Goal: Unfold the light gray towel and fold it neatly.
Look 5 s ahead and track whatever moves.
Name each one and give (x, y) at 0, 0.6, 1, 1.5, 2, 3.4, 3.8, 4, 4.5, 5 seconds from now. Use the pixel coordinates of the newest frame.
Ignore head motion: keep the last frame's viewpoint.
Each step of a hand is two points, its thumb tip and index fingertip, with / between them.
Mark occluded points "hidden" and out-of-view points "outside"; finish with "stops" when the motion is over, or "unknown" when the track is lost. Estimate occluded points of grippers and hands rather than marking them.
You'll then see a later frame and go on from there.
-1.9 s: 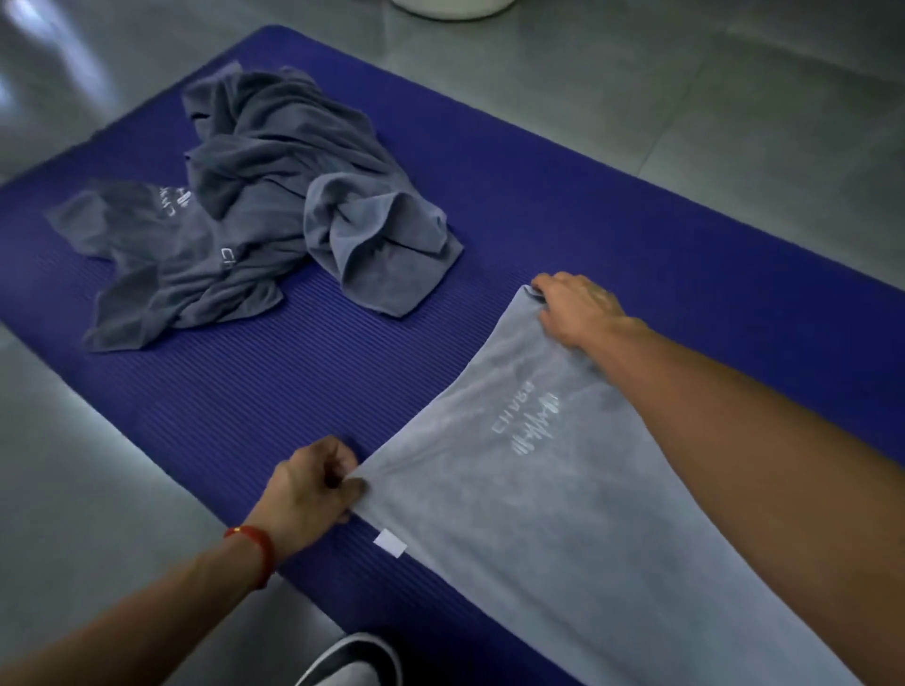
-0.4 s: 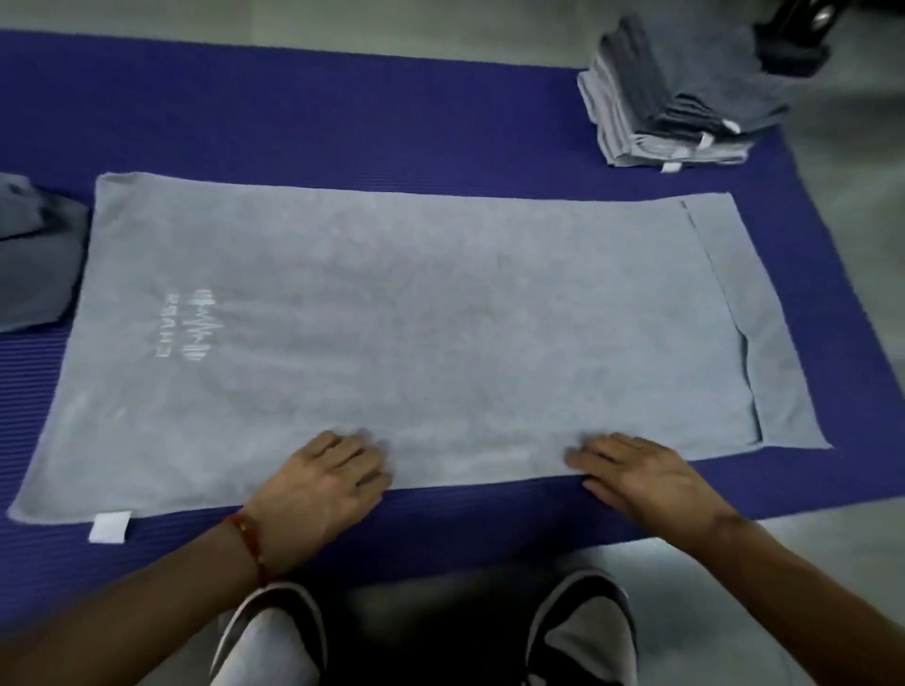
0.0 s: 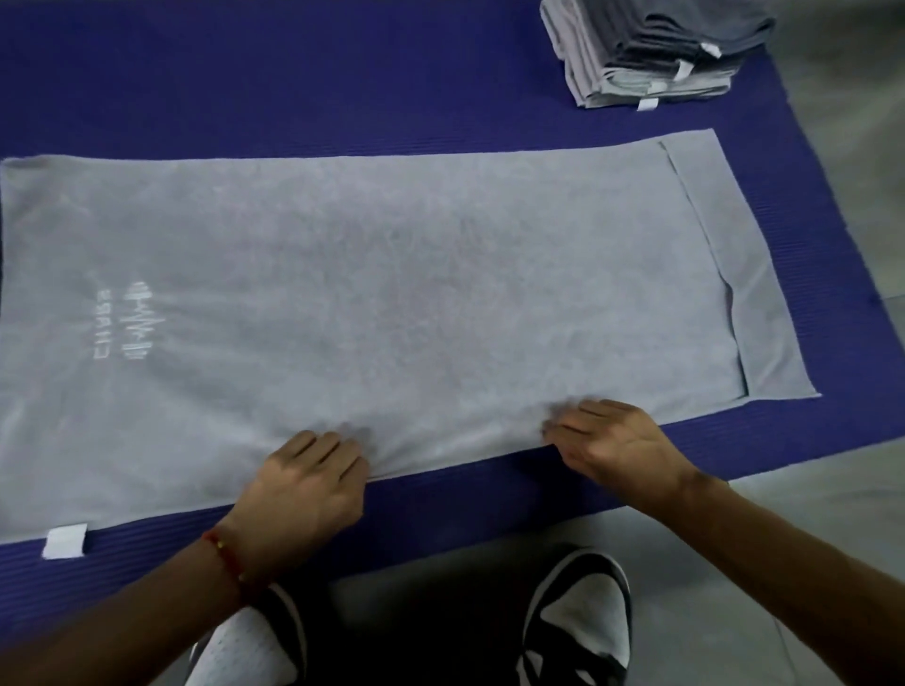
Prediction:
light gray towel: (389, 318) (442, 279) (475, 311) (472, 302) (469, 296) (386, 331) (378, 333) (379, 335) (480, 313) (598, 310)
left hand: (346, 473)/(345, 484) (454, 364)/(470, 334) (513, 242)/(520, 211) (502, 250)/(511, 208) (501, 251)/(505, 204) (61, 217)/(65, 171) outside/(34, 149) outside/(22, 132) outside (702, 62)/(699, 65)
right hand: (562, 433)/(554, 431) (808, 383)/(793, 428) (813, 314)/(840, 314) (672, 138)/(663, 130) (600, 181)/(623, 149) (145, 560)/(36, 529) (14, 564)/(16, 499) (110, 410)/(102, 419) (665, 279)/(684, 239) (828, 394)/(797, 392)

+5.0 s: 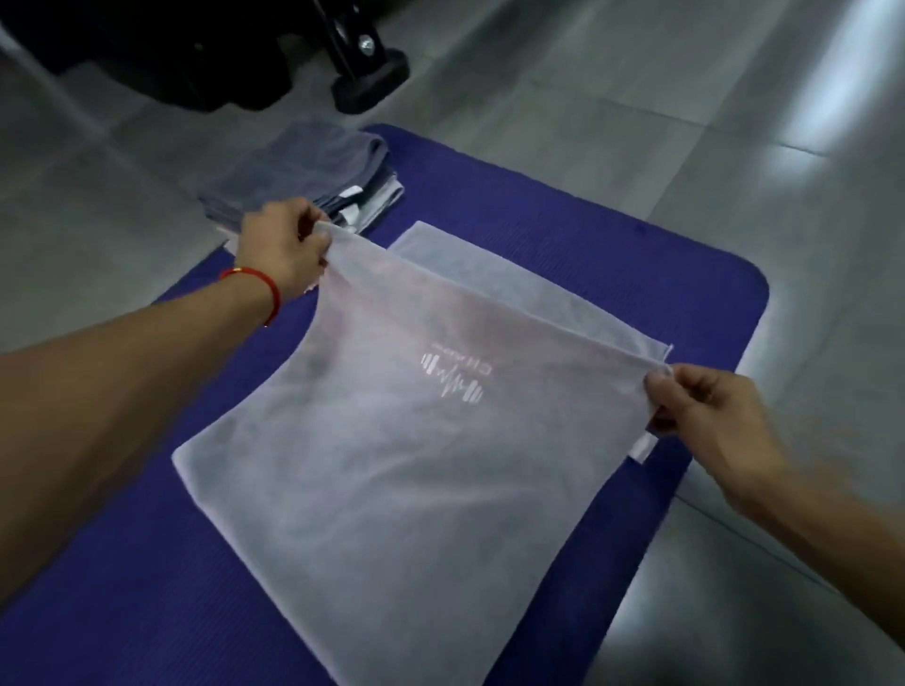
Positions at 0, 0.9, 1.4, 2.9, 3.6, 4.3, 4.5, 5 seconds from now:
light gray towel: (417, 474) (450, 414) (437, 420) outside (132, 553) (247, 647) (269, 611) (274, 599)
left hand: (322, 234)/(325, 234) (436, 223)/(429, 231) (373, 181)/(379, 182) unknown
right hand: (653, 369)/(633, 385) (650, 342)/(659, 343) (670, 321)/(677, 317) outside (348, 459)/(335, 476) (341, 495)/(349, 498) (285, 384)/(310, 384) (229, 348)/(243, 361)

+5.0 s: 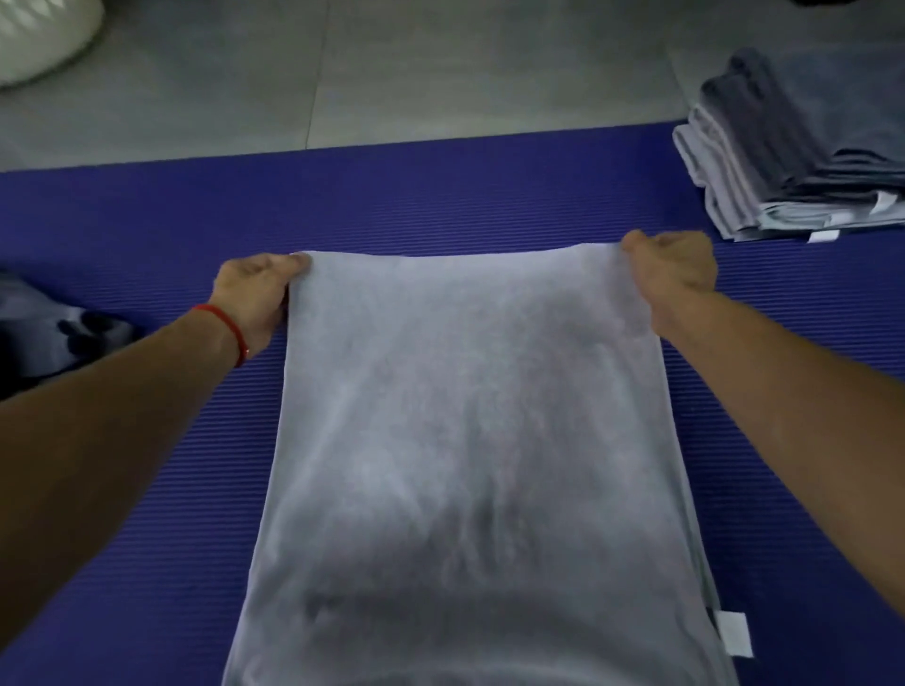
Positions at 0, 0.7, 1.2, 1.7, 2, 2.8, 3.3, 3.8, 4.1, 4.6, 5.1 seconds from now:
light gray towel: (478, 460) (474, 461) (474, 457) (466, 459) (461, 485) (467, 474) (462, 481) (467, 473) (467, 486) (472, 469) (460, 446)
left hand: (311, 261)/(311, 274) (381, 393)/(379, 349) (405, 625)/(418, 591) outside (293, 529)/(305, 509) outside (254, 560)/(279, 517) (281, 539)/(282, 521) (228, 669)/(237, 662) outside/(270, 662) (231, 549)/(229, 548)
right hand: (633, 234)/(638, 256) (538, 408)/(528, 353) (562, 600)/(552, 556) (604, 685)/(608, 676) (612, 551)/(621, 527) outside (659, 539)/(672, 505) (678, 573)/(668, 535) (730, 680)/(721, 679) outside/(707, 661) (724, 556)/(709, 542)

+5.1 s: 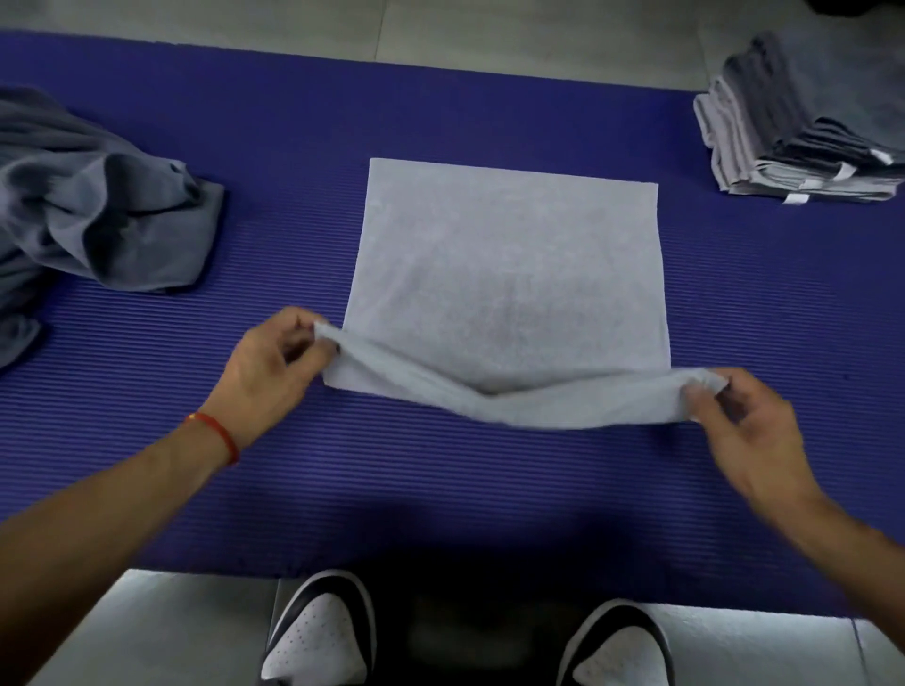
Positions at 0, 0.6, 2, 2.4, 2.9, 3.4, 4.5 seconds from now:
light gray towel: (509, 297) (495, 395) (489, 350) (487, 349) (474, 348) (409, 342) (398, 343)
left hand: (332, 343)/(332, 340) (304, 436)/(313, 422) (460, 405)/(488, 369) (477, 425)/(504, 382) (511, 271)/(530, 288) (349, 308)/(348, 294) (376, 288)/(389, 253)
right hand: (690, 384)/(681, 377) (690, 464)/(668, 465) (628, 330)/(666, 353) (628, 329)/(634, 346) (529, 282)/(539, 287) (471, 417)/(442, 383) (446, 400)/(473, 406)

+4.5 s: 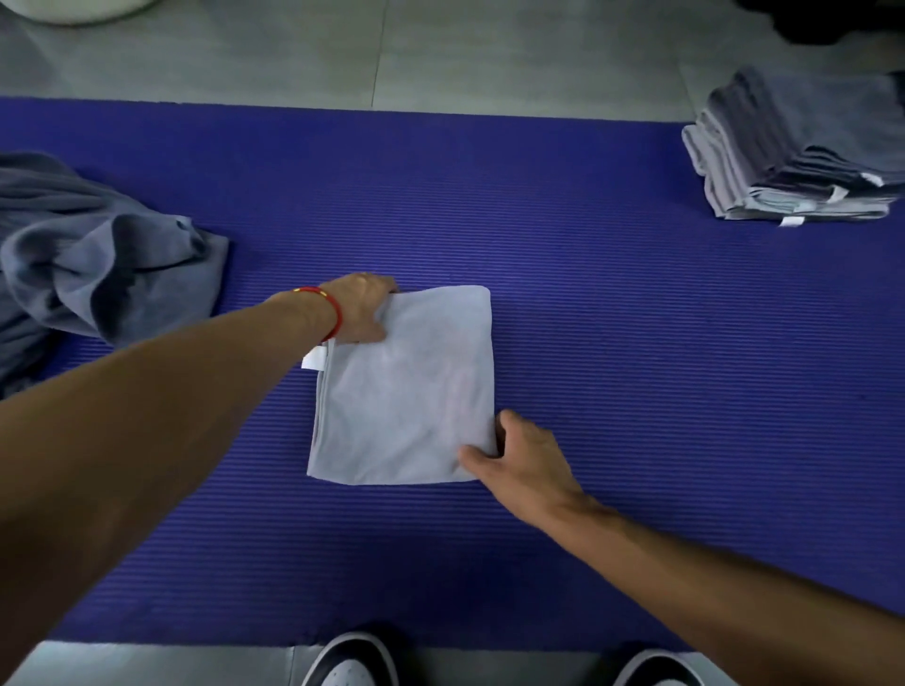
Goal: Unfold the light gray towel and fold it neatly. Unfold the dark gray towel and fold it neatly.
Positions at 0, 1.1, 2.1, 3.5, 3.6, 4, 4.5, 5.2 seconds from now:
light gray towel: (407, 386) (552, 303) (591, 153) stops
dark gray towel: (96, 255) (96, 255) (96, 255) (273, 371) (299, 379) (349, 391) (383, 409) (386, 427)
left hand: (383, 332)/(393, 295) (505, 261)/(504, 272) (319, 374)/(328, 345) (153, 371)/(115, 353) (159, 365)/(122, 351) (267, 356)/(259, 324) (272, 386)/(264, 351) (336, 301)/(323, 283)
right hand: (461, 446)/(487, 449) (651, 292)/(645, 298) (500, 355)/(473, 305) (528, 390)/(517, 416) (571, 395)/(553, 419) (499, 377)/(480, 365) (483, 394)/(443, 378) (348, 381)/(351, 309)

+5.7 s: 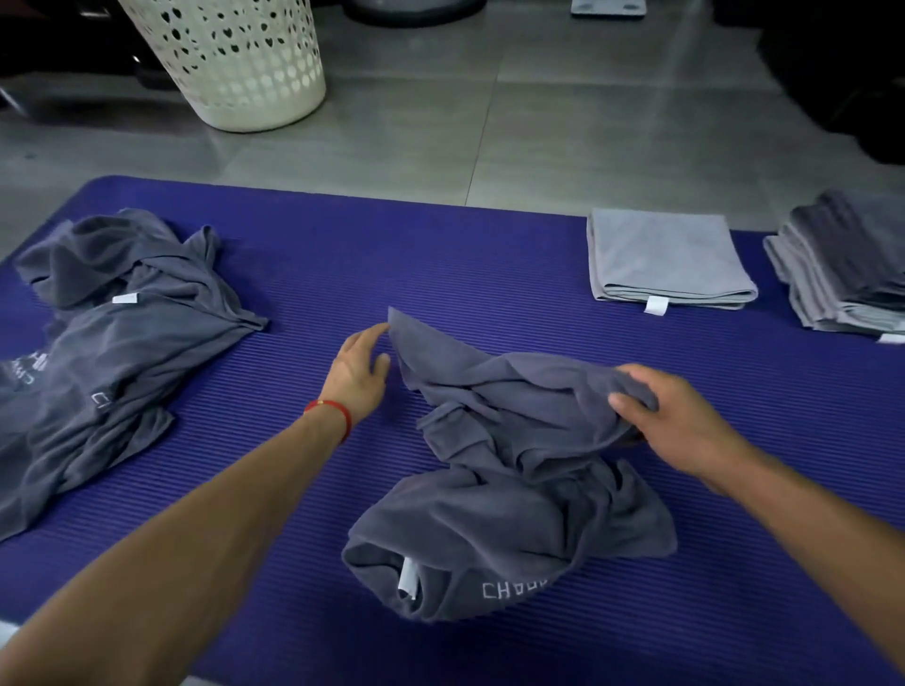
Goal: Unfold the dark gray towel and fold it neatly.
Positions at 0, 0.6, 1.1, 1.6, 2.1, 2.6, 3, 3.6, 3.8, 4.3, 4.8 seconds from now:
dark gray towel: (502, 474) (512, 475) (603, 359) (729, 476) outside (870, 584) (827, 562) (706, 563) (730, 564) (647, 541) (596, 526)
left hand: (386, 360)/(383, 327) (434, 324)/(426, 323) (451, 116)/(451, 127) (666, 201)/(690, 202) outside (728, 506)/(736, 465) (540, 597)/(517, 528) (489, 548)/(472, 519) (509, 539)/(499, 537) (437, 521)/(423, 506) (359, 574)/(326, 569)
right hand: (608, 394)/(596, 387) (657, 443)/(669, 430) outside outside outside outside (578, 479)/(566, 440) (644, 433)/(649, 420) (608, 412)/(614, 391) (492, 318)/(496, 335) (489, 357)/(495, 347)

